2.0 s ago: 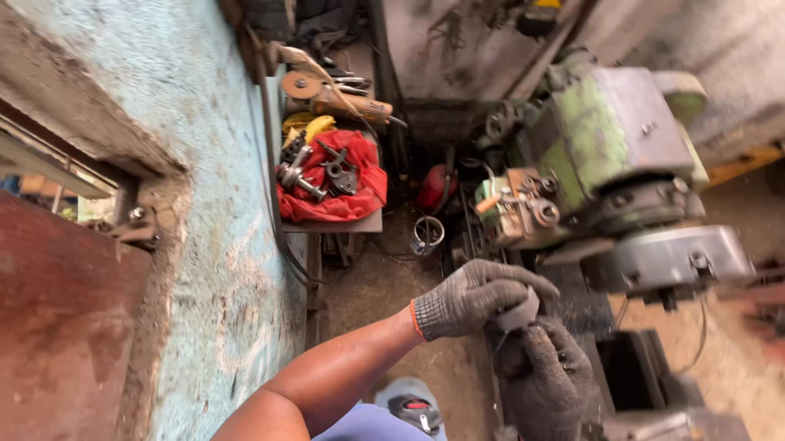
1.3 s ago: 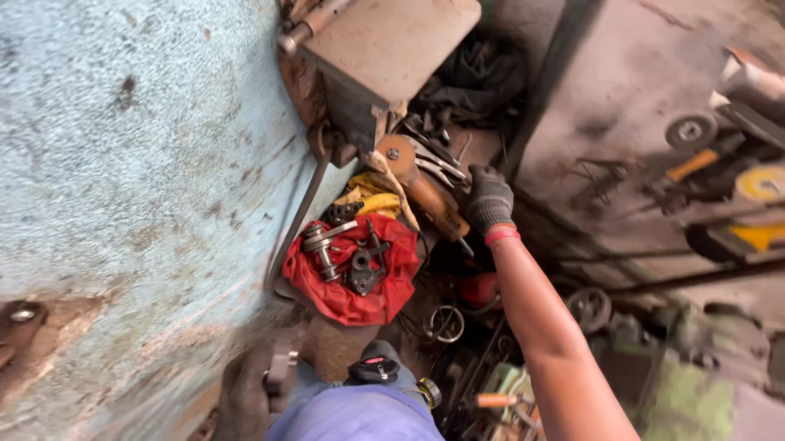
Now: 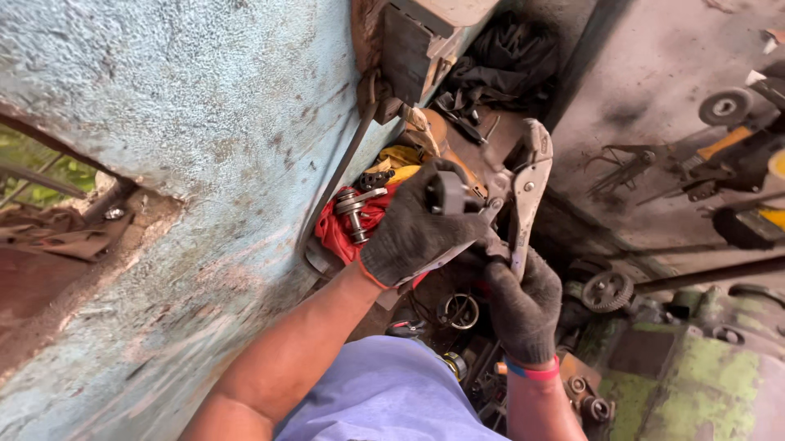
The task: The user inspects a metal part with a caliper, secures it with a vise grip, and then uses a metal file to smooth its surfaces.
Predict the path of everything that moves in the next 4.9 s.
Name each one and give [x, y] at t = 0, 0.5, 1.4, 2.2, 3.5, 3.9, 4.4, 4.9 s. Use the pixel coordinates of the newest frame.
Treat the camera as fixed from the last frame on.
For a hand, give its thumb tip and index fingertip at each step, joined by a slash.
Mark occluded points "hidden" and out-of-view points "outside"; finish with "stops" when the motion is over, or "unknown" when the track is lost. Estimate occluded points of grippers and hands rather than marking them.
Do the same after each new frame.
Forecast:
dark metal block with pins: [446, 194] [425, 210] [411, 223] [352, 251] [313, 250] [344, 259] [305, 185] [316, 186]
silver locking pliers (vise grip): [520, 196] [497, 199] [493, 204] [524, 308] [413, 298] [424, 268] [397, 206] [413, 204]
left hand: [488, 229]/[474, 189] [477, 246]/[450, 202] [466, 253]/[440, 206] [375, 302]/[377, 245] [339, 263]/[348, 253] [392, 299]/[379, 256] [359, 193]/[324, 181] [370, 196]/[336, 180]
right hand: [483, 265]/[490, 265] [529, 307]/[548, 282] [541, 307]/[486, 325] [472, 399]/[475, 268] [408, 369]/[381, 342] [402, 323]/[405, 333] [449, 318]/[455, 290] [465, 309]/[488, 284]

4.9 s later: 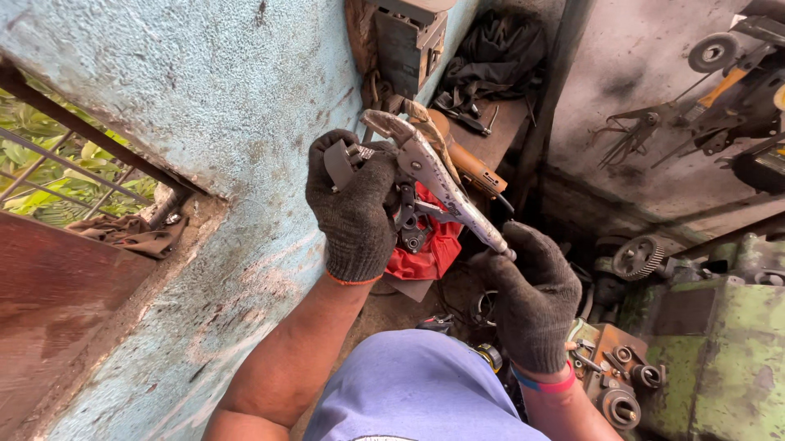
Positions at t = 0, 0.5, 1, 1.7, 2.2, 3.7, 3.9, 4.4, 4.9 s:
dark metal block with pins: [340, 163] [328, 169] [327, 179] [371, 201] [381, 216] [379, 232] stops
silver locking pliers (vise grip): [426, 172] [413, 173] [415, 185] [442, 233] [446, 250] [437, 264] [437, 266] [437, 273] [440, 274]
left hand: [387, 166]/[356, 155] [378, 167]/[345, 163] [373, 172]/[343, 162] [417, 212]/[395, 196] [423, 247]/[409, 218] [413, 285]/[411, 217] [414, 285]/[412, 217] [403, 295]/[412, 219] [398, 294]/[418, 220]
right hand: [489, 264]/[506, 238] [495, 262]/[518, 234] [525, 259]/[499, 237] [446, 350]/[406, 287] [443, 334]/[418, 300] [429, 328]/[439, 324] [431, 327]/[434, 322] [433, 343]/[430, 338] [452, 352]/[438, 336]

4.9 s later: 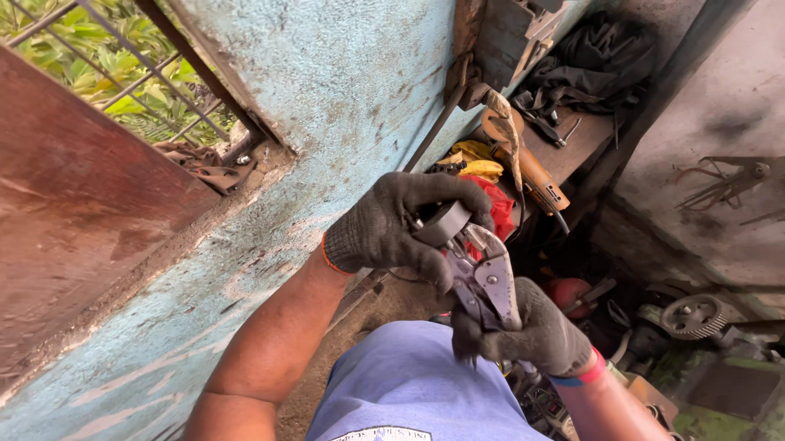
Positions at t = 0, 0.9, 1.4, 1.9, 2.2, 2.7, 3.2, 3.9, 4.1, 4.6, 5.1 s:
dark metal block with pins: [443, 224] [439, 216] [453, 217] [459, 220] [457, 217] [443, 208] [448, 210] [483, 173] [493, 168] [514, 138] [545, 255]
silver locking pliers (vise grip): [488, 279] [477, 263] [484, 277] [481, 282] [474, 277] [464, 254] [469, 258] [555, 140] [526, 137] [544, 140] [542, 152]
left hand: [446, 290]/[483, 218] [456, 261]/[469, 201] [451, 268]/[485, 197] [454, 270]/[490, 203] [454, 270]/[488, 202] [460, 251]/[469, 188] [459, 252]/[474, 193] [523, 211]/[496, 154] [528, 206]/[508, 138] [541, 151]/[508, 139] [555, 222]/[544, 247]
right hand: [484, 362]/[469, 340] [481, 307]/[468, 297] [499, 364]/[459, 345] [506, 372]/[451, 343] [489, 361]/[463, 345] [476, 298]/[487, 241] [466, 325]/[472, 318] [564, 175]/[573, 157] [538, 163]/[545, 138] [560, 157]/[573, 144] [462, 326]/[482, 318]

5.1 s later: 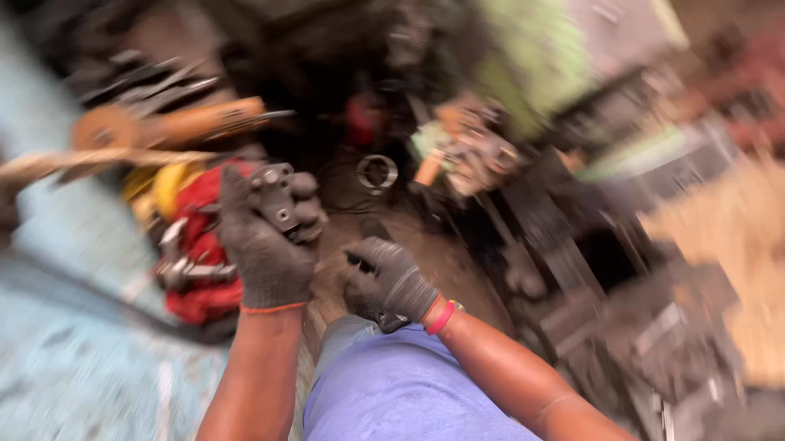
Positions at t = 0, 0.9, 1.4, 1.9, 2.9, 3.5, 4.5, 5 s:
dark metal block with pins: [277, 200] [628, 440] [604, 386] [443, 272] [439, 225] [434, 217] [527, 227] [543, 230]
silver shaft assembly with lever plate: [186, 263] [186, 263] [186, 263] [186, 263] [174, 261] [298, 248] [422, 239] [442, 248]
left hand: [235, 174]/[266, 198] [630, 430]/[623, 428] [603, 416]/[589, 385] [233, 247]/[214, 249] [151, 261]/[152, 268] [276, 219]/[290, 205] [425, 208]/[436, 209] [451, 241]/[456, 219]
right hand: [348, 277]/[345, 254] outside [592, 399]/[612, 380] [445, 287]/[441, 257] [443, 235]/[434, 214] [438, 232]/[426, 209] [530, 246]/[528, 208] [548, 255]/[537, 218]

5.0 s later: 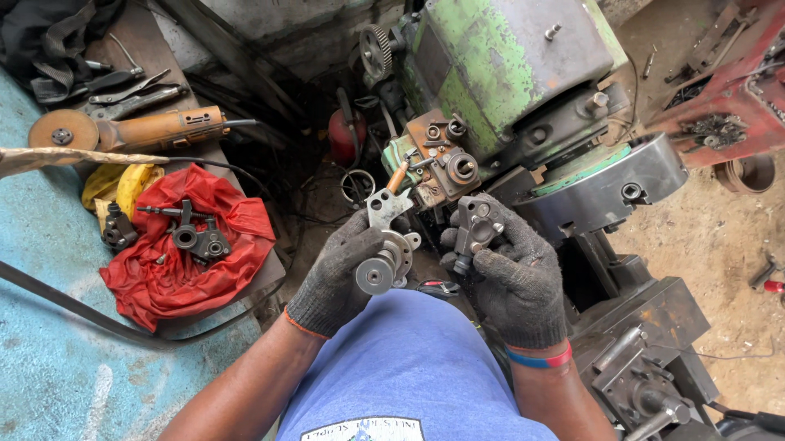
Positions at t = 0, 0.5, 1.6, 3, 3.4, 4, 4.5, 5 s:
dark metal block with pins: [475, 228] [512, 249] [512, 292] [524, 269] [513, 276] [521, 273] [506, 270] [488, 280]
silver shaft assembly with lever plate: [386, 246] [402, 259] [399, 289] [372, 248] [390, 255] [395, 261] [393, 269] [387, 268]
left hand: [391, 238]/[403, 220] [408, 301]/[410, 213] [403, 336]/[424, 257] [329, 247]/[384, 251] [399, 251]/[419, 269] [399, 289]/[430, 242] [396, 271]/[432, 271] [371, 263]/[415, 254]
right hand: [478, 252]/[471, 217] [528, 278]/[499, 214] [550, 286]/[481, 298] [534, 290]/[496, 243] [530, 298]/[493, 243] [507, 308]/[524, 233] [496, 294]/[515, 243] [488, 298]/[484, 251]

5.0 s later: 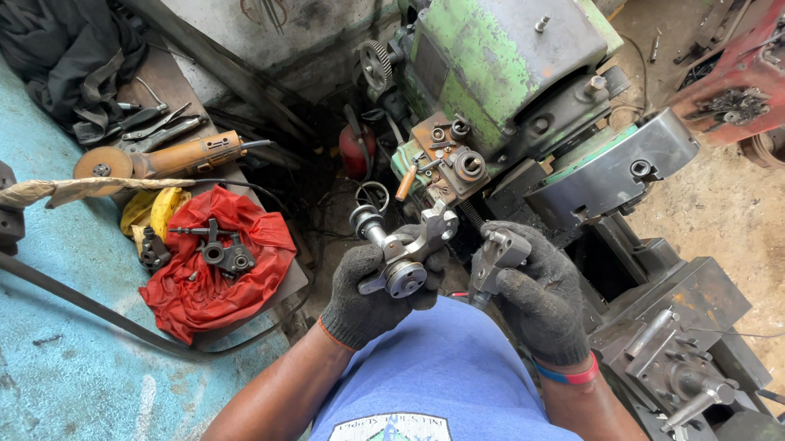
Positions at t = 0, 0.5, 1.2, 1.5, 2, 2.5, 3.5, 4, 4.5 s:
dark metal block with pins: [498, 258] [486, 256] [510, 252] [510, 254] [512, 268] [499, 270] [494, 266] [492, 266] [509, 257]
silver shaft assembly with lever plate: [400, 255] [404, 253] [413, 250] [409, 253] [416, 271] [406, 266] [403, 258] [420, 265] [417, 262]
left hand: [384, 252]/[425, 241] [411, 270]/[428, 236] [428, 285]/[433, 221] [441, 294]/[435, 217] [405, 268]/[468, 257] [384, 245]/[449, 253] [379, 236]/[433, 254] [383, 240]/[443, 251] [388, 242]/[457, 247]
right hand: [499, 276]/[492, 232] [506, 265]/[473, 248] [512, 275]/[508, 228] [504, 279]/[519, 227] [480, 294]/[527, 245] [485, 280]/[516, 256] [473, 266]/[514, 252] [475, 281]/[515, 252] [489, 280]/[521, 241]

